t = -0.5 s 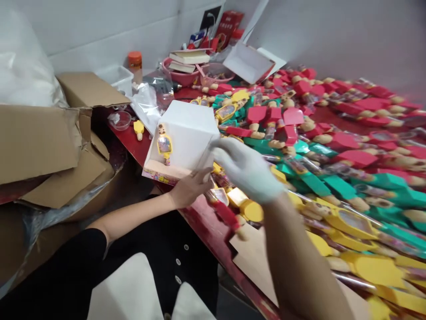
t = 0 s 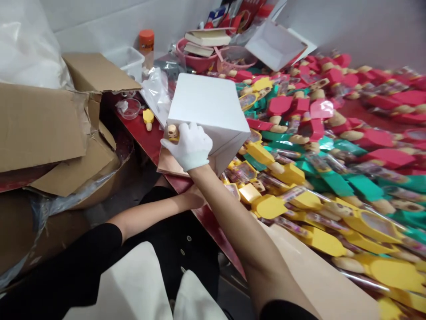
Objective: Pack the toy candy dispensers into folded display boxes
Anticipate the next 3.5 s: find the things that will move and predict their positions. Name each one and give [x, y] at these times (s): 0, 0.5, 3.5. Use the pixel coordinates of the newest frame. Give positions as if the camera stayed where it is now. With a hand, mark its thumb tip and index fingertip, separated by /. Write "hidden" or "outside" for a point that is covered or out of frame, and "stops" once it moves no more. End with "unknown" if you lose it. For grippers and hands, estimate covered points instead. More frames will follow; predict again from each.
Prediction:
white folded display box: [205, 120] [205, 126] [217, 134]
yellow bear candy dispenser: [173, 134] [199, 147] [199, 147]
red bear candy dispenser: [240, 214] [240, 214] [189, 146]
right hand: [169, 139]/[182, 134] [242, 150]/[240, 139] [243, 171]/[256, 155]

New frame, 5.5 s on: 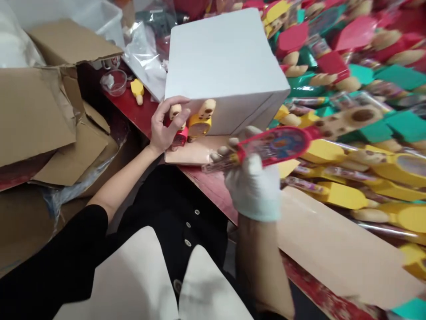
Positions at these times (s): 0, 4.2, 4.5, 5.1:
white folded display box: [223, 84] [212, 73] stops
yellow bear candy dispenser: [200, 124] [200, 124] [200, 124] [191, 97]
red bear candy dispenser: [180, 124] [168, 97] stops
red bear candy dispenser: [178, 137] [166, 110] stops
red bear candy dispenser: [276, 145] [164, 127] [164, 127] [170, 122]
yellow bear candy dispenser: hidden hidden [255, 152] [179, 124]
left hand: [187, 110]/[189, 103] [230, 150]/[230, 136] [235, 177]/[230, 166] [192, 131]/[202, 100]

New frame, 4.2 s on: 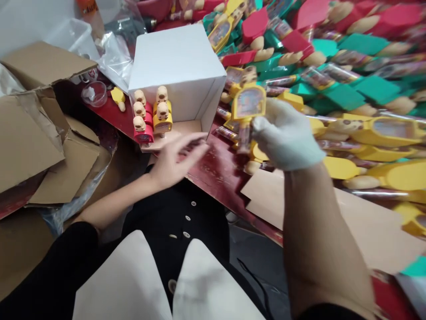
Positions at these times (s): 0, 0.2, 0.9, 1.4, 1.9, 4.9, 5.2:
red bear candy dispenser: [143, 134] [143, 134] [150, 128] [145, 130] [140, 132] stops
yellow bear candy dispenser: hidden [233, 144] [162, 128] [162, 123] [160, 130] stops
green bear candy dispenser: hidden hidden hidden hidden [302, 97] [177, 102] [177, 102]
green bear candy dispenser: hidden hidden hidden hidden hidden [173, 122] [180, 117]
left hand: [207, 146]/[207, 133] [222, 170]/[217, 159] [169, 134]/[175, 103] [174, 129]/[178, 97] [244, 143]/[234, 110] [187, 163]/[189, 160] [187, 163]/[188, 161]

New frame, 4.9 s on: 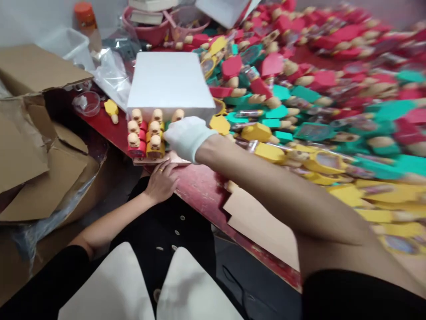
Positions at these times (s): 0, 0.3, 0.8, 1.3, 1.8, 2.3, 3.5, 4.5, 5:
white folded display box: [170, 100] [170, 100] [170, 100] [170, 100] [170, 100] [170, 100] [189, 106] [181, 111] [177, 91]
green bear candy dispenser: [169, 142] [176, 136] stops
green bear candy dispenser: hidden hidden hidden hidden [185, 147] [190, 141] hidden [185, 156] [181, 148]
left hand: [179, 179]/[180, 176] [178, 179]/[179, 177] [185, 181]/[188, 176] [174, 181]/[179, 174] [174, 182]/[178, 179] [175, 182]/[179, 179] [204, 159]/[212, 132] [196, 154]/[203, 136] [185, 156]/[197, 132]
right hand: [174, 140]/[171, 140] [235, 121]/[232, 115] [233, 125]/[235, 110] unknown

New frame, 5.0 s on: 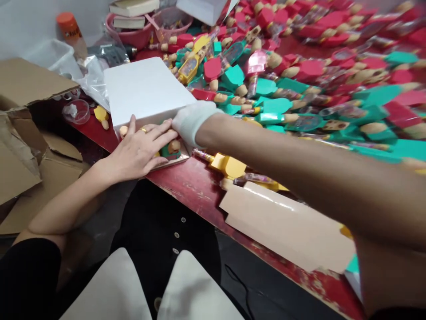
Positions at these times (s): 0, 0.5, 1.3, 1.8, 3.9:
white folded display box: [148, 102] [150, 119] [157, 113] [158, 115] [161, 114]
left hand: [169, 160]/[179, 137] [141, 116]/[139, 104] [244, 114]/[225, 101] [180, 156]/[184, 118] [184, 151]/[184, 110]

